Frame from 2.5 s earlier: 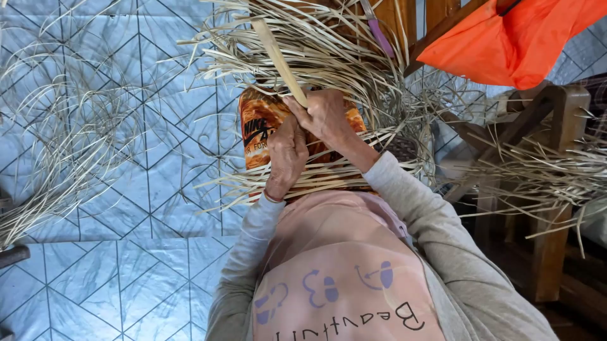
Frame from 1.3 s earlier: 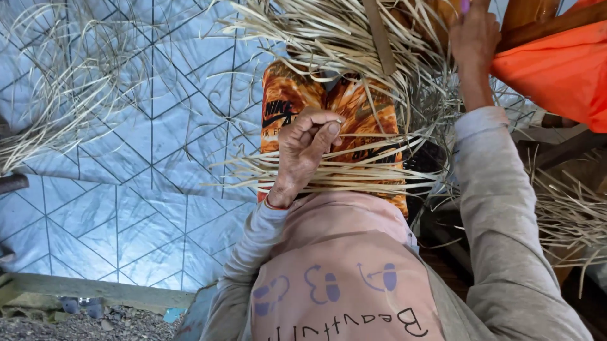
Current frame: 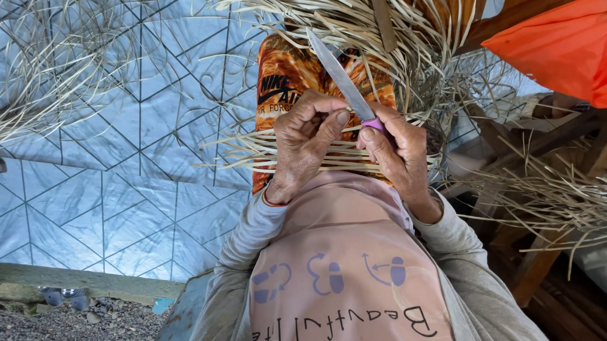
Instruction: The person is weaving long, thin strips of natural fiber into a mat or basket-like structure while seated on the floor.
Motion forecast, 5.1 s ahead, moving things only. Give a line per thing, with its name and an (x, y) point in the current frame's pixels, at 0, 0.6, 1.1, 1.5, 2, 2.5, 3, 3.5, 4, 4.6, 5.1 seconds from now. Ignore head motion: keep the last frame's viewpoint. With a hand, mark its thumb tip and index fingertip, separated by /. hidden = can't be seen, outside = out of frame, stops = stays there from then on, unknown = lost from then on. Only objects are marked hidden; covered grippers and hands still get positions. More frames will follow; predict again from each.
knife with purple handle: (348, 88) (340, 90) (327, 91) (310, 103) (361, 82) (350, 82) (342, 76) (376, 59) (434, 37) (449, 24) (511, 15)
long pale fiber strip: (353, 128) (350, 126) (345, 126) (344, 135) (351, 132) (351, 134) (341, 121) (337, 113) (328, 97) (309, 87) (334, 71)
thin fiber offcut: hidden hidden hidden hidden hidden hidden hidden hidden (263, 130) (220, 112) (171, 84)
left hand: (345, 113)/(347, 106) (344, 112)/(346, 110) (337, 113)/(341, 111) (335, 115)/(340, 110) (344, 135)/(342, 124) (347, 135)/(343, 124) (324, 113)/(331, 126) (296, 117)/(305, 128) (237, 108)/(251, 121) (199, 99)/(199, 112) (136, 97)/(136, 105)
right hand: (367, 131)/(359, 104) (362, 131)/(355, 102) (357, 136)/(349, 105) (350, 134)/(343, 106) (359, 132)/(355, 128) (359, 131)/(354, 129) (352, 111)/(348, 116) (378, 97)/(375, 100) (420, 76)/(418, 75) (434, 59)/(434, 61) (492, 41)/(489, 48)

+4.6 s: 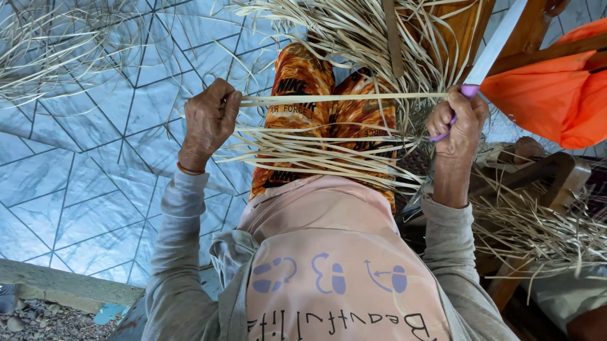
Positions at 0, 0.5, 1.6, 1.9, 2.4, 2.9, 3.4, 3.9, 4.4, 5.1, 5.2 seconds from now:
knife with purple handle: (484, 64) (533, 67) (345, 142) (328, 136) (318, 138) (321, 119) (361, 76) (388, 73) (359, 94) (409, 120) (415, 119)
long pale fiber strip: (341, 98) (358, 89) (295, 108) (284, 115) (290, 114) (292, 94) (311, 122) (283, 101) (352, 118) (314, 103) (307, 98)
thin fiber offcut: (254, 105) (202, 71) hidden hidden hidden hidden hidden hidden hidden hidden hidden
left hand: (237, 89)/(234, 102) (163, 77)/(163, 85) (322, 134)/(328, 148) (327, 151)/(324, 159) (318, 159)/(320, 164) (303, 154)/(306, 158) (236, 153)/(249, 159) (133, 119)/(148, 122) (361, 120)/(346, 129) (214, 119)/(213, 129) (188, 111)/(190, 121)
right hand: (452, 94)/(452, 96) (501, 89)/(499, 94) (357, 149)/(349, 150) (342, 137)/(340, 161) (331, 141)/(342, 161) (328, 127)/(340, 145) (367, 92)/(370, 115) (392, 85)/(390, 108) (364, 107)/(367, 129) (418, 84)/(411, 107) (425, 82)/(419, 104)

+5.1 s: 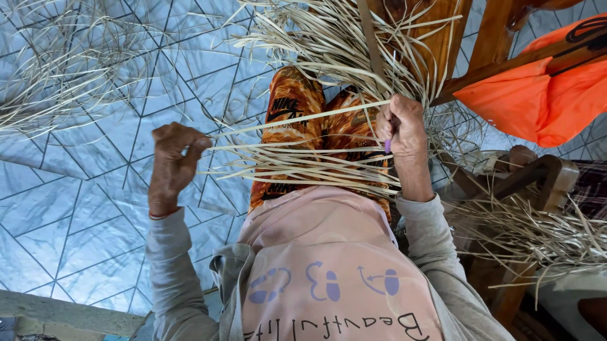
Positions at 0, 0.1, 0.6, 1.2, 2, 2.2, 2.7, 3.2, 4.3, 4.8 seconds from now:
knife with purple handle: (391, 131) (396, 129) (339, 97) (364, 96) (471, 94) (408, 107) hidden hidden (403, 71) (398, 43)
long pale fiber strip: (302, 119) (296, 115) (322, 50) (329, 115) (415, 103) (350, 133) (435, 172) (477, 192) hidden hidden
left hand: (211, 138)/(210, 147) (186, 133)/(188, 141) (317, 121)/(326, 106) (291, 118)/(294, 126) (165, 92)/(172, 90) (319, 132)/(335, 105) (324, 157)/(342, 152) (279, 159)/(287, 167) (311, 101)/(309, 87) (305, 74)/(304, 66)
right hand: (396, 98)/(392, 119) (402, 95)/(399, 116) (346, 110)/(347, 126) (367, 105)/(367, 124) (462, 102)/(436, 116) (384, 121)/(365, 115) unknown

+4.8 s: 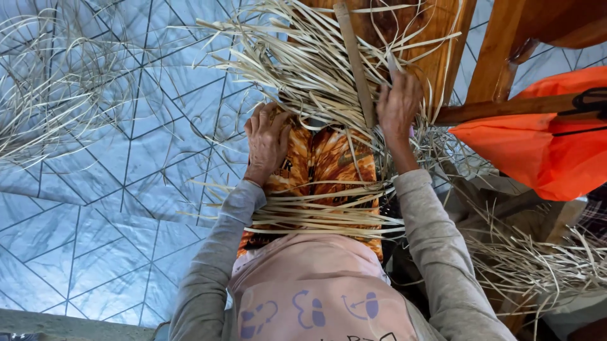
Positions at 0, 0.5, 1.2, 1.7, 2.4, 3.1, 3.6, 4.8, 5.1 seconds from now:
knife with purple handle: (394, 70) (396, 100) stops
flat bamboo stick: (356, 64) (357, 51) (362, 4) outside (412, 215) (523, 296) (539, 324) (431, 155) (439, 152)
long pale fiber strip: hidden hidden outside (343, 1) (342, 173) (405, 246) (369, 223) (321, 205) (243, 206)
left hand: (291, 122)/(290, 113) (291, 118)/(290, 110) (289, 113)/(290, 102) (292, 115)/(292, 105) (361, 220)/(366, 200) (283, 167)/(297, 162) (316, 184)/(316, 189) (235, 265)/(229, 274) (38, 291)/(41, 297)
right hand: (386, 85)/(392, 70) (373, 86)/(376, 66) (357, 22)/outside (381, 16)/(386, 17) (374, 232)/(374, 229) (472, 300)/(477, 295) (499, 279)/(489, 278) (418, 143)/(414, 159) (425, 146)/(422, 162)

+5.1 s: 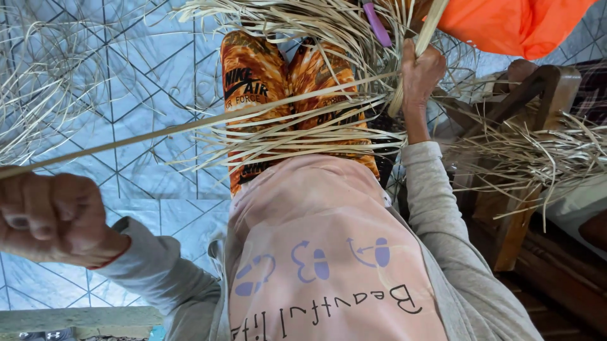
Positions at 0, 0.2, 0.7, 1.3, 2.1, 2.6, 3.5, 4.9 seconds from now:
flat bamboo stick: (422, 40) (398, 36) (351, 35) (418, 4) (346, 51) (402, 1) (300, 61) outside
long pale fiber strip: (213, 119) (268, 59) (314, 83) (273, 74) (279, 59) (297, 63) (293, 87) (266, 110)
left hand: outside/(3, 210) (122, 101)/(114, 100) (324, 94)/(320, 104) (145, 125)/(152, 132) (296, 99)/(304, 116) (203, 113)/(211, 131) (308, 138)/(318, 144) outside/(4, 181)
right hand: (407, 41)/(407, 61) (381, 42)/(384, 67) (328, 32)/(344, 62) (408, 3)/(412, 16) (301, 67)/(310, 79) outside/(379, 7) (303, 92)/(296, 102) (383, 20)/(378, 22)

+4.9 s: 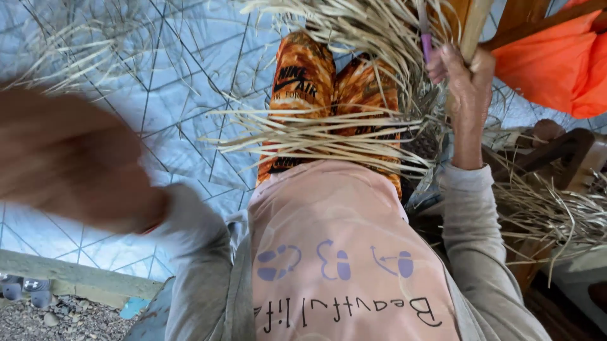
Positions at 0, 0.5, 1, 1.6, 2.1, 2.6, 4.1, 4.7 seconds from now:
flat bamboo stick: (471, 36) (550, 176) (497, 134) (453, 99) (477, 97) outside outside (466, 137)
long pale fiber strip: (313, 112) (529, 67) (518, 174) hidden hidden hidden hidden hidden
long pale fiber strip: hidden hidden hidden hidden hidden hidden (569, 132) (443, 67)
left hand: (101, 131)/(119, 118) (315, 162)/(335, 147) (268, 134)/(265, 137) outside outside unknown
right hand: (445, 50)/(439, 52) outside outside/(603, 188) (444, 120)/(443, 123) (461, 107)/(456, 112) outside outside (468, 146)/(471, 139)

